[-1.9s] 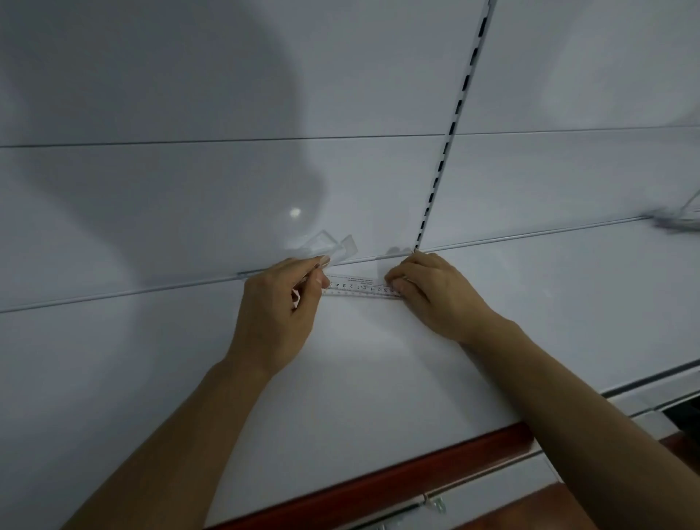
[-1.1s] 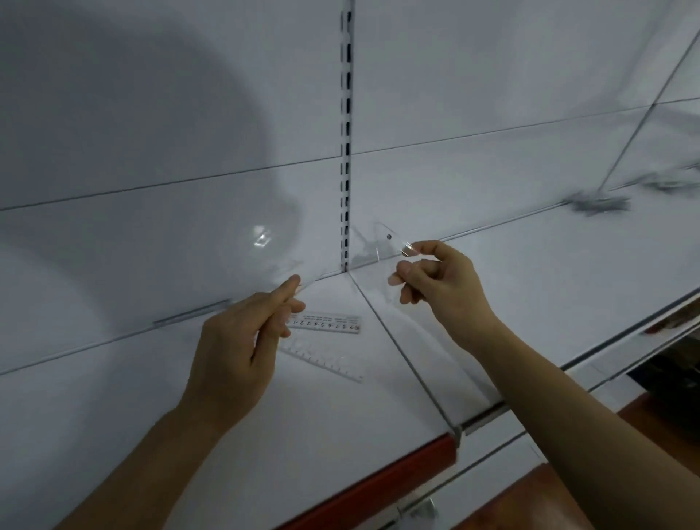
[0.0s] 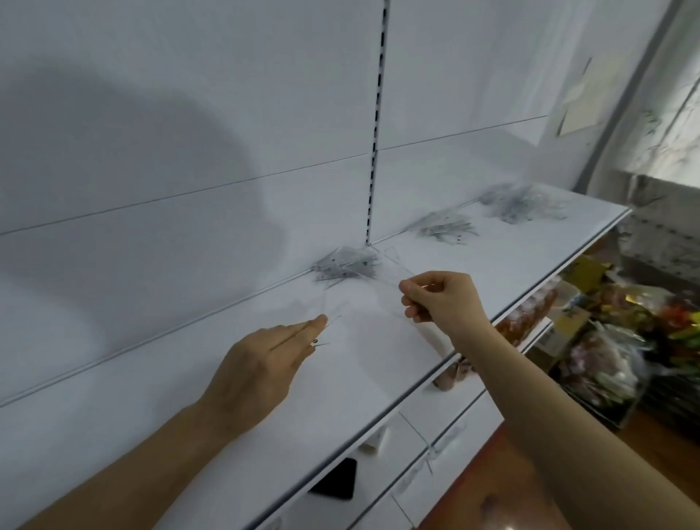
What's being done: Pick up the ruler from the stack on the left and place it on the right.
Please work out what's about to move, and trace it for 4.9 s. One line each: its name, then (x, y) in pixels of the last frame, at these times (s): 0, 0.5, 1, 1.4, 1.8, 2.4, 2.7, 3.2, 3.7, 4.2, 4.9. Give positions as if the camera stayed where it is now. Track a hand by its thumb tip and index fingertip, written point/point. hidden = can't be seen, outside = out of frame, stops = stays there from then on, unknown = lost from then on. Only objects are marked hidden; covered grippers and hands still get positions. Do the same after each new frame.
clear triangle ruler: (387, 271) (346, 260) hidden hidden hidden hidden hidden hidden hidden hidden hidden
clear triangle ruler: (330, 311) (313, 304) (350, 252) (346, 259) hidden hidden hidden hidden hidden hidden hidden
left hand: (309, 346)/(320, 315) (296, 318)/(314, 305) (325, 263)/(331, 264) (297, 307)/(287, 291) (283, 334)/(256, 307) outside outside outside outside outside outside
right hand: (403, 285)/(404, 293) (369, 237)/(379, 244) (381, 246)/(384, 267) (372, 243)/(392, 261) (321, 275)/(336, 284) outside outside outside outside outside (37, 453)/(1, 416)

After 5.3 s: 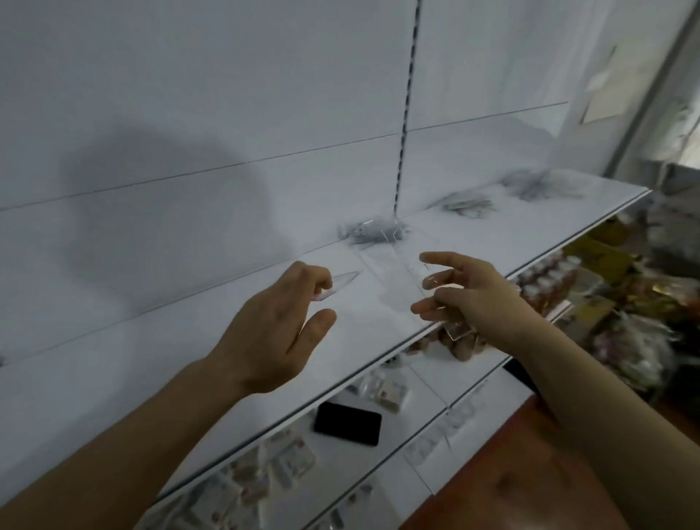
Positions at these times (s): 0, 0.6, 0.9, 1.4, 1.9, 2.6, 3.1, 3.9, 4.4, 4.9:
clear wavy-edged ruler: (407, 279) (545, 218) (541, 197) (556, 169) (539, 172) hidden hidden hidden hidden hidden
clear triangle ruler: (335, 285) (512, 220) (517, 189) (533, 176) (528, 179) (440, 184) (383, 222) hidden hidden hidden
left hand: (329, 308)/(330, 292) (503, 255)/(504, 224) (512, 220)/(513, 184) (528, 197)/(532, 172) (530, 193)/(537, 163) (436, 219)/(429, 208) (356, 262)/(330, 257) (223, 338)/(177, 315) outside outside
right hand: (440, 295)/(419, 267) (585, 250)/(573, 238) (577, 213)/(569, 206) (580, 172)/(577, 174) (552, 158)/(553, 159) (452, 191)/(453, 191) (401, 208)/(415, 213) (270, 303)/(246, 273) outside outside

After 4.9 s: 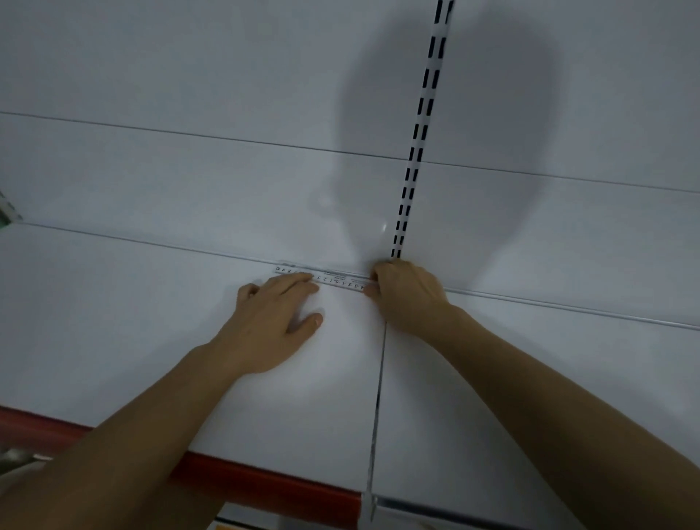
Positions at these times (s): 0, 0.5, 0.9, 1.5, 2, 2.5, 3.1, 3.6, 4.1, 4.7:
clear straight ruler with black numbers: (325, 278) (345, 275) (547, 317) outside outside outside outside hidden hidden hidden
left hand: (321, 314)/(319, 289) (302, 302)/(310, 303) (502, 291)/(512, 249) outside outside outside outside outside outside outside
right hand: (367, 283)/(380, 282) (395, 283)/(405, 280) (634, 331)/(634, 346) outside outside outside outside outside outside outside

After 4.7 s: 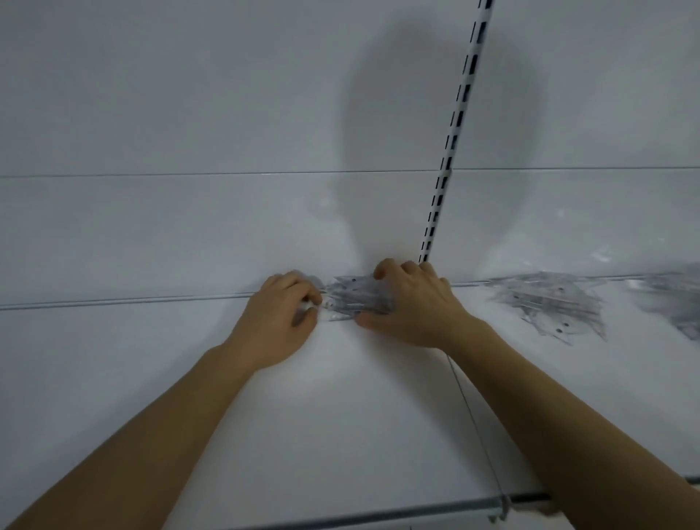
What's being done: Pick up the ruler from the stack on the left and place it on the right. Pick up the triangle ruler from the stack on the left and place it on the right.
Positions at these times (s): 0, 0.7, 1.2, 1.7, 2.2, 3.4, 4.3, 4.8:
stack of clear triangle rulers: (357, 296) (357, 296) (357, 296) (354, 290) (311, 277) (322, 311) (317, 321) (292, 311)
clear triangle ruler: hidden hidden hidden hidden (374, 294) (352, 303) hidden hidden
left hand: (315, 309)/(316, 309) (305, 307)/(309, 301) (305, 307)/(312, 299) (315, 274)/(346, 303) (295, 287)/(294, 279) (316, 284)/(352, 310) (344, 332)/(360, 325) (291, 286)/(325, 277)
right hand: (358, 317)/(377, 278) (391, 296)/(381, 288) (388, 300)/(383, 299) (380, 271)/(371, 270) (382, 302)/(394, 299) (375, 293)/(369, 294) (351, 303)/(328, 276) (392, 295)/(387, 291)

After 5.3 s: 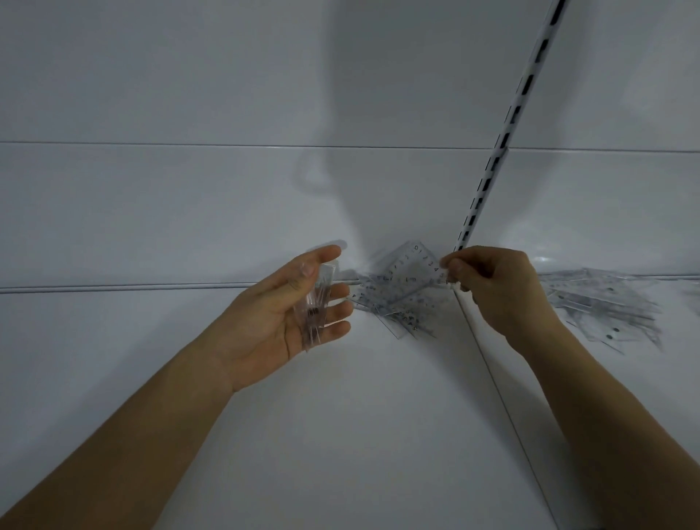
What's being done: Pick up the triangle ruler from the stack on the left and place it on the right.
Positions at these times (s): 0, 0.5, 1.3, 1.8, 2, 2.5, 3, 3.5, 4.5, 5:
stack of clear triangle rulers: (315, 304) (340, 325) (349, 321) (329, 313) (329, 310) (322, 306) (341, 317) (352, 322) (339, 313) (343, 315)
clear triangle ruler: (413, 271) (377, 301) (365, 307) hidden hidden hidden hidden hidden hidden hidden
clear triangle ruler: hidden hidden hidden hidden (398, 298) (400, 270) (376, 302) hidden hidden hidden
left hand: (317, 265)/(346, 252) (340, 275)/(391, 288) (346, 284)/(388, 279) (344, 283)/(365, 267) (328, 276)/(357, 270) (325, 269)/(354, 259) (340, 289)/(370, 268) (361, 304)/(383, 274) (350, 302)/(363, 262) (358, 307)/(367, 268)
right hand: (456, 261)/(441, 263) (411, 278)/(396, 281) (398, 291)/(397, 293) (420, 276)/(431, 276) (410, 302)/(429, 288) (438, 283)/(434, 281) (414, 290)/(402, 288) (409, 272)/(415, 282) (450, 302)/(453, 278) (458, 313)/(457, 288)

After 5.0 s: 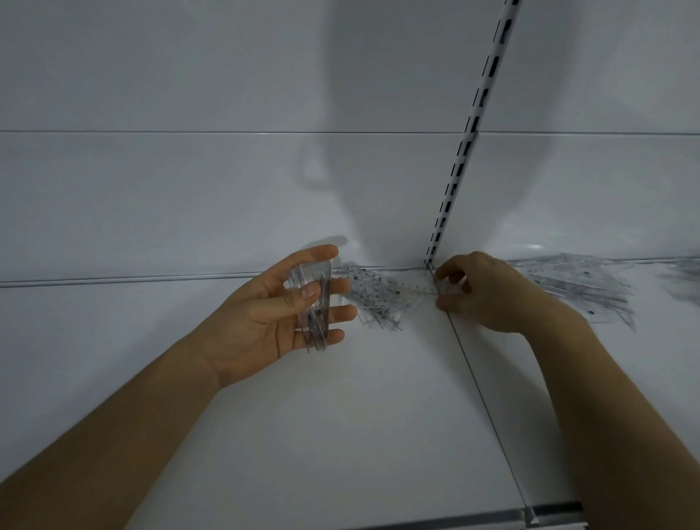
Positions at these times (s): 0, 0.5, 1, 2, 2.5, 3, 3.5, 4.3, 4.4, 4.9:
stack of clear triangle rulers: (314, 301) (309, 291) (322, 301) (304, 279) (312, 296) (318, 302) (303, 300) (311, 302) (323, 305) (318, 305)
clear triangle ruler: (411, 288) (386, 232) (339, 291) hidden hidden hidden hidden hidden hidden hidden
clear triangle ruler: hidden hidden hidden (381, 247) (362, 271) hidden hidden hidden hidden hidden
clear triangle ruler: hidden hidden hidden hidden hidden hidden (371, 285) (346, 284) (336, 291) hidden
left hand: (326, 290)/(340, 254) (307, 263)/(338, 244) (313, 273)/(351, 254) (293, 253)/(316, 240) (309, 269)/(341, 259) (319, 278)/(348, 258) (315, 293)/(335, 264) (323, 288)/(349, 256) (328, 295)/(355, 259) (324, 299)/(346, 260)
right hand: (436, 299)/(437, 275) (427, 232)/(415, 242) (382, 272)/(371, 260) (407, 273)/(403, 270) (397, 253)/(384, 247) (386, 258)/(399, 261) (388, 290)/(393, 267) (380, 267)/(372, 286) (367, 274)/(366, 296) (416, 291)/(430, 276)

